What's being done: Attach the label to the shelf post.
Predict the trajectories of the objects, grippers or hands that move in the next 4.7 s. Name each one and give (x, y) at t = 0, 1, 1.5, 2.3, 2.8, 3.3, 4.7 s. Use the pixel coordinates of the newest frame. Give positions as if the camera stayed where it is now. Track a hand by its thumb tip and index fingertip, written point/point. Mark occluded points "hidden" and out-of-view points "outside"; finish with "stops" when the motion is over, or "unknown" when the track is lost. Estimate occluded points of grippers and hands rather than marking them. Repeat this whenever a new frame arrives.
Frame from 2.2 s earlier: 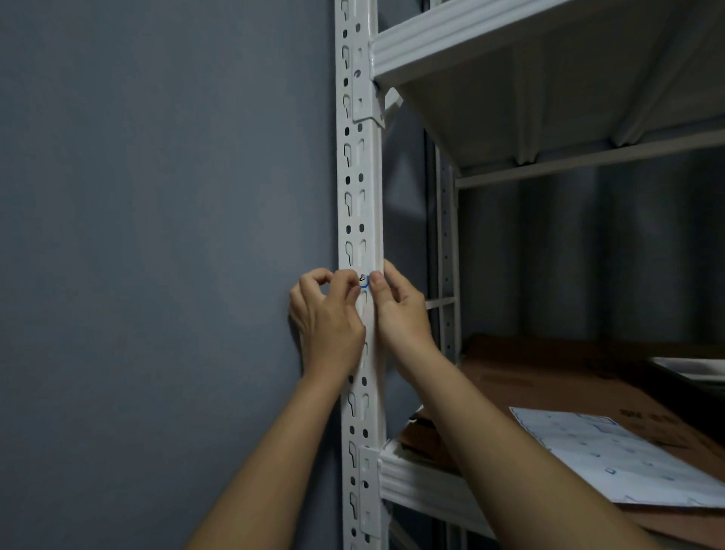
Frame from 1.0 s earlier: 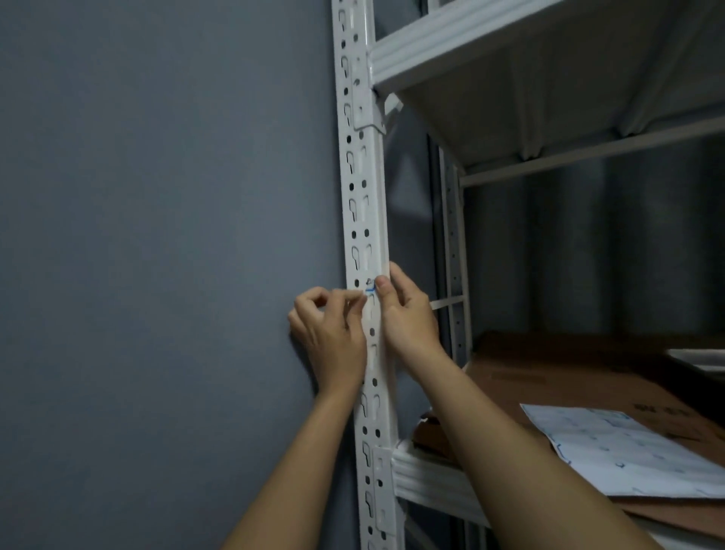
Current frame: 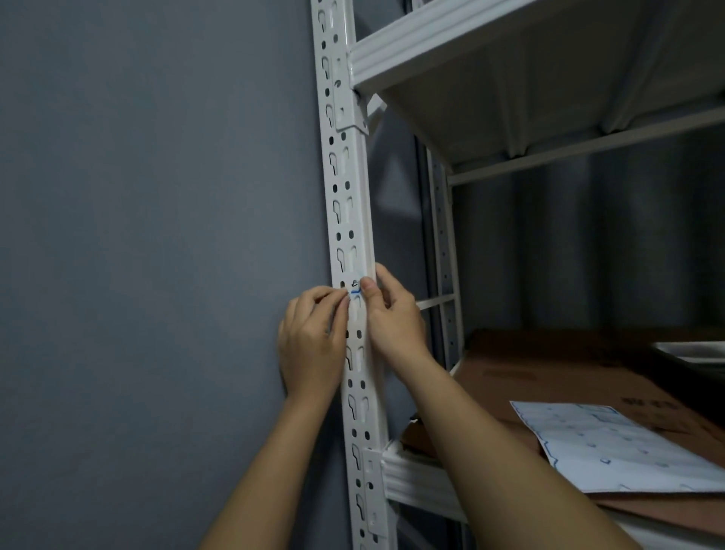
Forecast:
left hand: (344, 299)/(345, 290) (344, 293)/(348, 289) (347, 295)/(344, 298) (347, 294)/(346, 298) (346, 295)/(346, 295) (342, 292)/(335, 301) (332, 293)/(338, 286)
right hand: (357, 274)/(360, 264) (361, 276)/(366, 263) (362, 276)/(360, 266) (362, 276)/(361, 266) (361, 276)/(359, 266) (362, 276)/(360, 266) (342, 303)/(340, 292)

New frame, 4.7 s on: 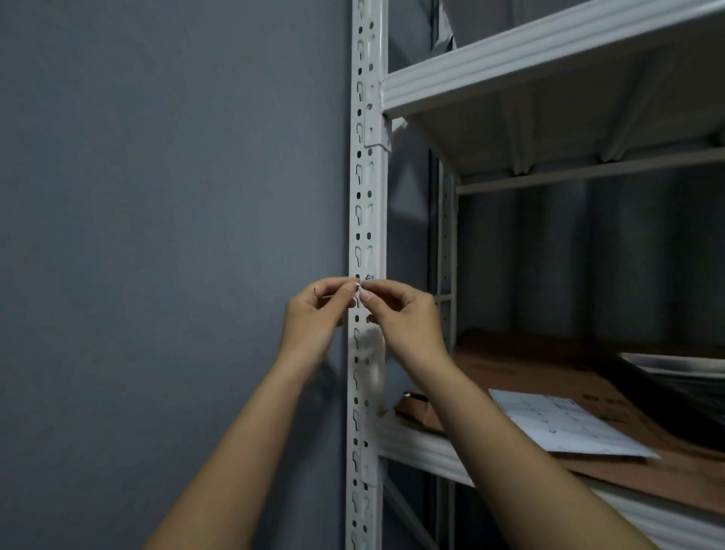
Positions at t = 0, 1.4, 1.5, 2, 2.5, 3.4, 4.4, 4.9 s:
tiny white label scrap: (358, 290) (440, 304) (474, 303) hidden hidden hidden hidden hidden
left hand: (352, 283)/(358, 278) (433, 296)/(440, 299) (460, 299)/(467, 299) (627, 323)/(636, 327) (622, 346)/(657, 357) (368, 284)/(382, 284) (366, 277)/(366, 276) (361, 274)/(360, 270)
right hand: (360, 292)/(358, 283) (451, 290)/(442, 295) (488, 291)/(480, 298) (683, 319)/(682, 337) (709, 368)/(718, 377) (397, 294)/(400, 270) (363, 282)/(374, 258) (369, 286)/(375, 262)

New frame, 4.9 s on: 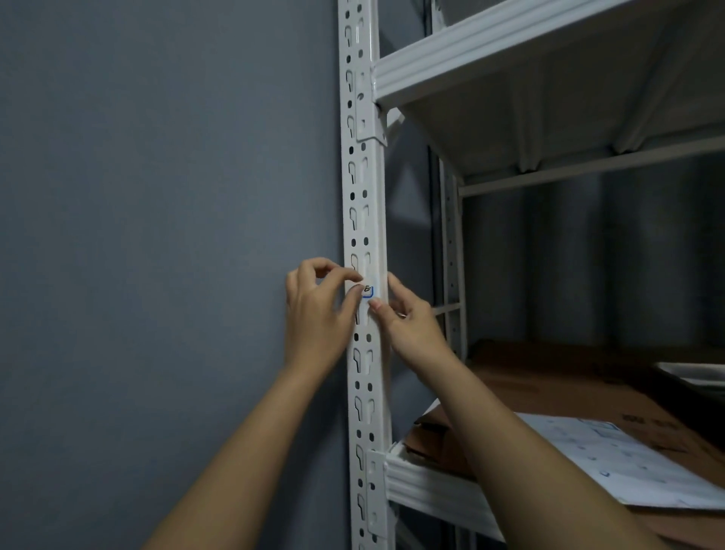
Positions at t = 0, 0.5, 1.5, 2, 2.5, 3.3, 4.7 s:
left hand: (358, 286)/(357, 281) (364, 299)/(365, 290) (365, 289)/(363, 291) (360, 292)/(359, 282) (361, 291)/(359, 291) (360, 296)/(356, 296) (362, 300)/(361, 295)

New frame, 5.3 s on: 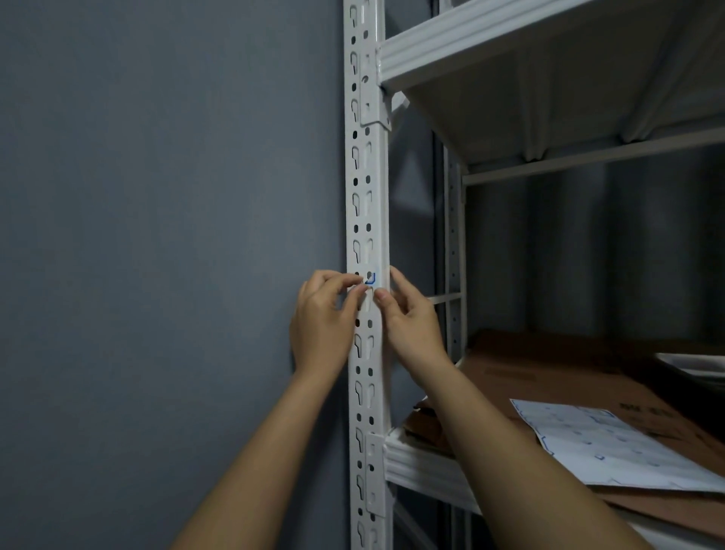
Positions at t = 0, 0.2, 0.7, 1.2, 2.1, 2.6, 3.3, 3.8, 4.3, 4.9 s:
tiny blue and white label scrap: hidden hidden hidden hidden hidden hidden (373, 302) (372, 307) (381, 308) (534, 338)
left hand: (363, 283)/(364, 279) (363, 282)/(365, 277) (363, 282)/(365, 282) (346, 282)/(352, 281) (362, 284)/(370, 275) (366, 284)/(366, 278) (366, 303)/(372, 298) (364, 311)/(370, 303) (370, 305)/(378, 305) (529, 338)/(549, 341)
right hand: (376, 292)/(381, 265) (377, 292)/(382, 266) (376, 292)/(381, 265) (377, 293)/(378, 264) (398, 284)/(390, 284) (391, 290)/(385, 278) (396, 291)/(391, 282) (382, 304)/(372, 300) (397, 301)/(391, 279) (539, 339)/(533, 337)

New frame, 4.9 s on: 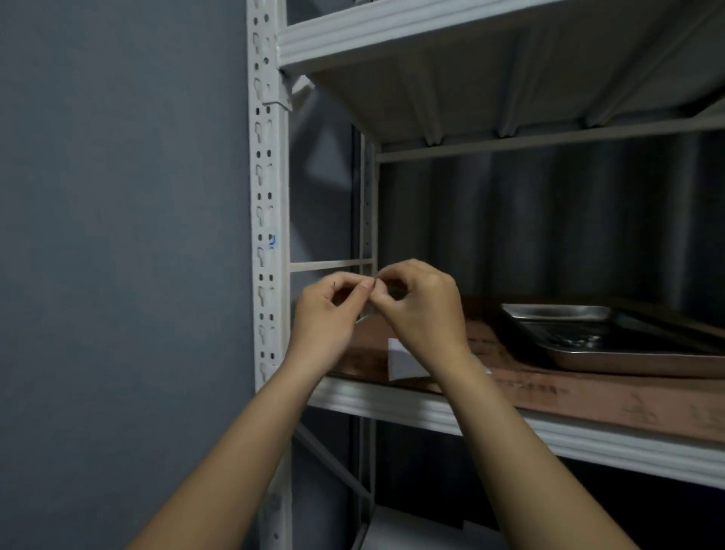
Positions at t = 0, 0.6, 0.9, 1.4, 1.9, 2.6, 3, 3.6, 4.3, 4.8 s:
tiny blue and white label scrap: (374, 280) (552, 298) (552, 300) hidden hidden hidden hidden hidden hidden hidden
left hand: (369, 280)/(381, 282) (506, 287)/(509, 290) (514, 290)/(516, 295) (504, 288)/(508, 292) (442, 276)/(421, 270) (258, 240)/(259, 230) (270, 241)/(270, 236) stops
right hand: (377, 281)/(376, 280) (560, 305)/(555, 300) (549, 296)/(559, 309) (551, 309)/(557, 303) (453, 284)/(464, 281) (279, 242)/(285, 217) stops

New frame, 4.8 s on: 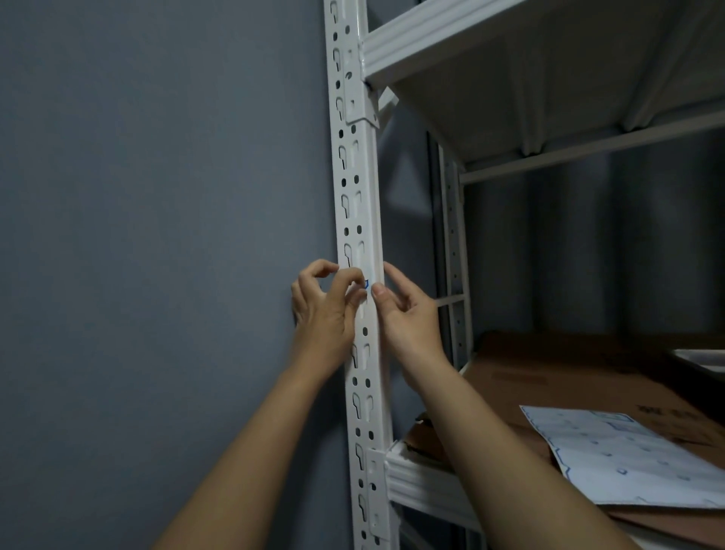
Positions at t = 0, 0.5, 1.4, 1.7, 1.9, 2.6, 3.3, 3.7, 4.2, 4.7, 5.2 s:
left hand: (361, 288)/(362, 278) (361, 290)/(364, 273) (358, 284)/(355, 266) (359, 280)/(355, 279) (356, 280)/(354, 282) (356, 278)/(351, 280) (357, 275)/(354, 272) (358, 280)/(355, 280) (329, 252)/(326, 255) (346, 294)/(358, 288) (349, 314)/(363, 301)
right hand: (373, 285)/(381, 257) (374, 285)/(379, 257) (372, 286)/(378, 260) (372, 286)/(377, 261) (372, 285)/(376, 261) (374, 286)/(378, 262) (371, 287)/(378, 262) (374, 285)/(380, 262) (374, 287)/(378, 265) (376, 292)/(379, 263) (366, 309)/(355, 304)

